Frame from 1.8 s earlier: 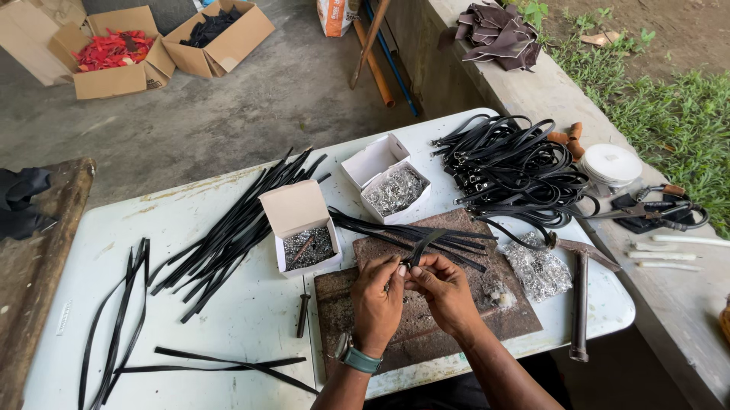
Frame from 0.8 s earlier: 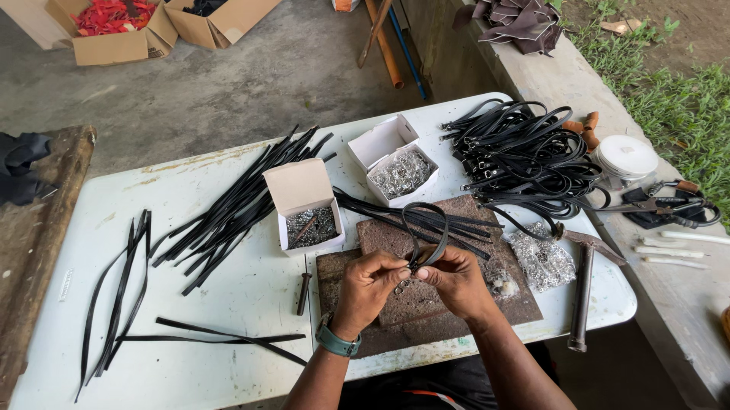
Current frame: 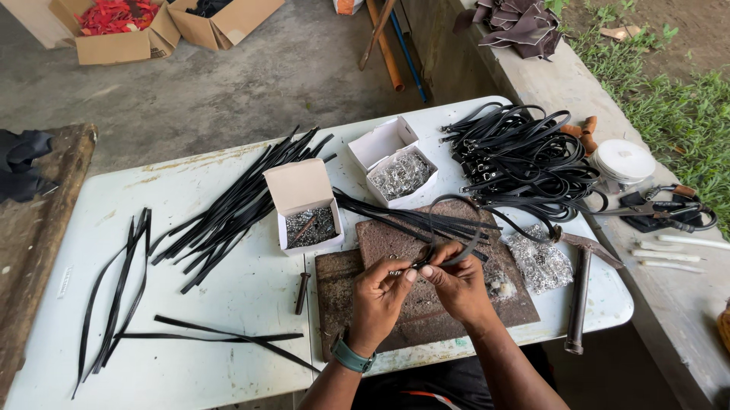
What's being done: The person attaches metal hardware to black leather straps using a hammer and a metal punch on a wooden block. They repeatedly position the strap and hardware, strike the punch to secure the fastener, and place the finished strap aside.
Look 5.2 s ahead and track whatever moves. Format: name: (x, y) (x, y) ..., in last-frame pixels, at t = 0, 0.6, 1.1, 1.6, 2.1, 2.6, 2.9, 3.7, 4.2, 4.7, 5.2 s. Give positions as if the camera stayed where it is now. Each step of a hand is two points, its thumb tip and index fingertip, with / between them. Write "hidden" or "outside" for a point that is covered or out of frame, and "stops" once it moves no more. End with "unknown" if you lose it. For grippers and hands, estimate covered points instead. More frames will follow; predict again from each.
black leather strap with clasp: (454, 233) (468, 239) (456, 235) (464, 242) (466, 245) (438, 255) (439, 257) (412, 280) (398, 270) (395, 277) (397, 264)
left hand: (413, 274)/(411, 264) (414, 283)/(408, 279) (411, 276)/(409, 271) (412, 282)/(411, 274) (409, 279)/(407, 273) (403, 284)/(398, 268) (405, 285)/(400, 268) (359, 297)/(359, 289) (339, 317)/(351, 309) (342, 311)/(340, 307) (339, 298)/(329, 296)
right hand: (424, 270)/(432, 264) (425, 279)/(433, 275) (419, 276)/(435, 266) (422, 283)/(430, 276) (418, 278)/(435, 269) (412, 273)/(420, 263) (409, 275)/(417, 269) (454, 281)/(451, 271) (369, 319)/(359, 308) (364, 317)/(353, 304) (353, 306)/(347, 297)

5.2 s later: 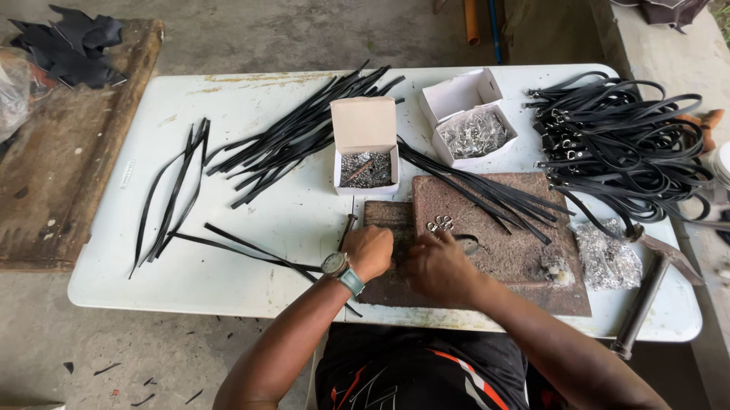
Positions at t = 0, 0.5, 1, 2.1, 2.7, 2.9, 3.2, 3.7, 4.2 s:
black leather strap with clasp: (459, 240) (421, 264) (427, 260) (457, 229) (462, 230) (460, 229) (466, 232) (457, 248) (456, 245)
left hand: (389, 261)/(378, 256) (389, 265)/(372, 267) (393, 262)/(376, 275) (396, 268)/(383, 264) (395, 269)/(385, 261) (395, 273)/(397, 264) (389, 272)/(392, 262) (385, 270)/(382, 262) (389, 268)/(384, 260)
right hand: (405, 273)/(399, 263) (371, 157)/(377, 165) (384, 152)/(382, 152) (398, 252)/(397, 248) (402, 269)/(396, 243) (409, 272)/(404, 244) (417, 274)/(416, 245) (402, 275)/(402, 256) (402, 263)/(404, 258)

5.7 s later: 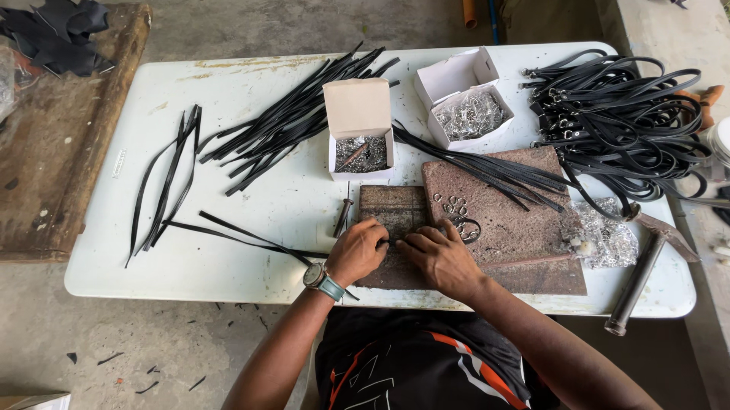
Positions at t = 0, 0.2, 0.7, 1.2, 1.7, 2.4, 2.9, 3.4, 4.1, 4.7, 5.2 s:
black leather strap with clasp: (459, 229) (461, 231) (460, 234) (437, 239) (437, 239) (437, 239) (437, 239) (437, 239) (437, 239) (414, 248) (459, 219)
metal hammer: (643, 269) (643, 269) (643, 269) (643, 269) (665, 257) (713, 242) (589, 238) (710, 278) (703, 272) stops
metal punch: (342, 218) (342, 218) (348, 205) (382, 228) (384, 230) (380, 240) (365, 230) (364, 224) (344, 206) (359, 216) (359, 216)
left hand: (386, 246)/(383, 240) (382, 241)/(378, 239) (363, 217)/(357, 215) (390, 233)/(384, 224) (395, 237)/(392, 228) (391, 243)/(389, 234) (370, 232)/(364, 230) (358, 233)/(350, 232) (355, 217)/(343, 213) (404, 257)/(403, 244) (434, 227)/(433, 201)
right hand: (416, 256)/(399, 240) (415, 262)/(394, 243) (414, 262)/(394, 246) (561, 240)/(583, 221) (643, 272)/(658, 269) (539, 255)/(542, 241) (575, 255)/(586, 239) (683, 280)/(700, 282) (492, 335)/(506, 308) (428, 264)/(425, 228) (461, 230)/(457, 211)

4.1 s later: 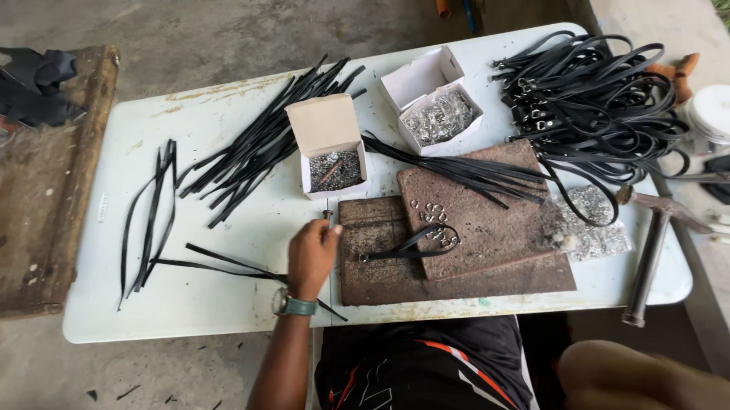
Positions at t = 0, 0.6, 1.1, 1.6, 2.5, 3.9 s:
black leather strap with clasp: (413, 245) (401, 260) (441, 230) (431, 230) (461, 226) (461, 234)
left hand: (344, 231)/(333, 227) (393, 268)/(392, 256) (415, 239)/(413, 213) (418, 241)/(420, 213) (399, 216)/(400, 210) (408, 226)/(413, 221)
right hand: (475, 346)/(486, 319) (413, 275)/(407, 241) (443, 241)/(437, 222) (438, 248)/(434, 224) (511, 213)/(510, 206) (491, 223)/(494, 232)

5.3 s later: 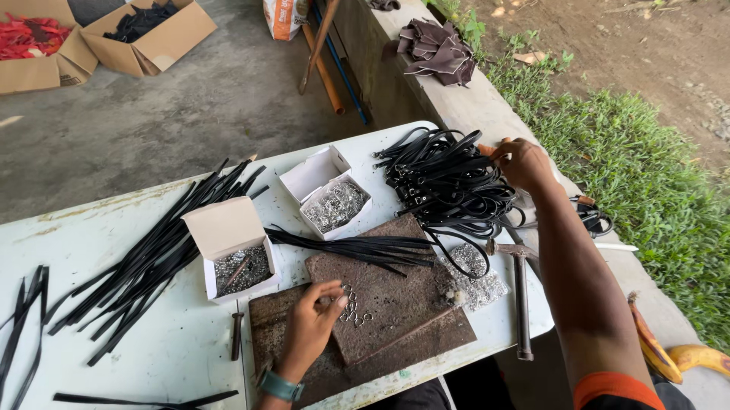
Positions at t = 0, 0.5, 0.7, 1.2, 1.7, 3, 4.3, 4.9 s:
black leather strap: hidden hidden hidden hidden hidden (325, 276) (326, 286) (293, 299)
left hand: (345, 299)/(341, 283) (323, 327)/(317, 315) (314, 337)/(309, 326) (298, 362)/(294, 354) (383, 279)/(380, 280) (346, 305)/(342, 280) (346, 315)/(346, 298) (343, 339)/(352, 320)
right hand: (495, 160)/(491, 155) (482, 182)/(482, 181) (489, 207)/(486, 201) (473, 271)/(476, 272) (471, 270)/(478, 270) (495, 273)/(494, 269) (355, 323)/(353, 315) (362, 342)/(359, 345)

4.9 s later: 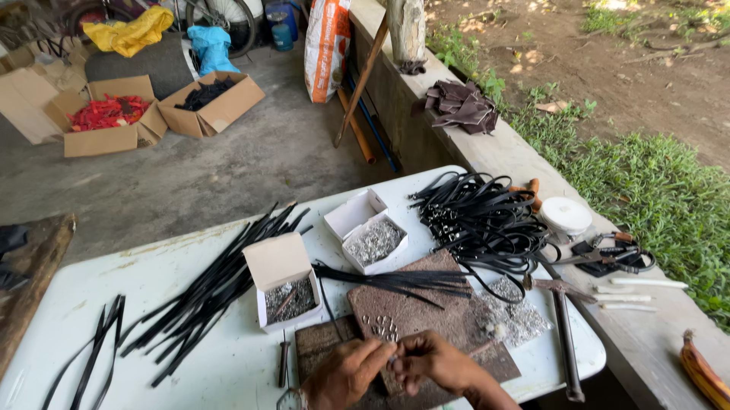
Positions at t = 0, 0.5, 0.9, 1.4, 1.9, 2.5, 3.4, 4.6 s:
black leather strap: (333, 319) (416, 316) (410, 306) (419, 310) (426, 307) (434, 297) (401, 294) (406, 283)
small metal swivel clasp: hidden hidden hidden hidden hidden hidden (378, 320) (381, 341)
left hand: (380, 359)/(388, 341) (319, 324)/(323, 312) (390, 370)/(396, 372) (378, 340)/(378, 340) (351, 319)/(358, 318) (362, 311)/(363, 305) (377, 328)/(374, 314) (376, 332)/(376, 321)
right hand: (397, 363)/(395, 366) (520, 324)/(509, 323) (432, 367)/(425, 365) (418, 361)/(414, 360) (423, 347)/(419, 346) (428, 332)/(425, 333) (402, 315)/(394, 312) (385, 335)/(383, 329)

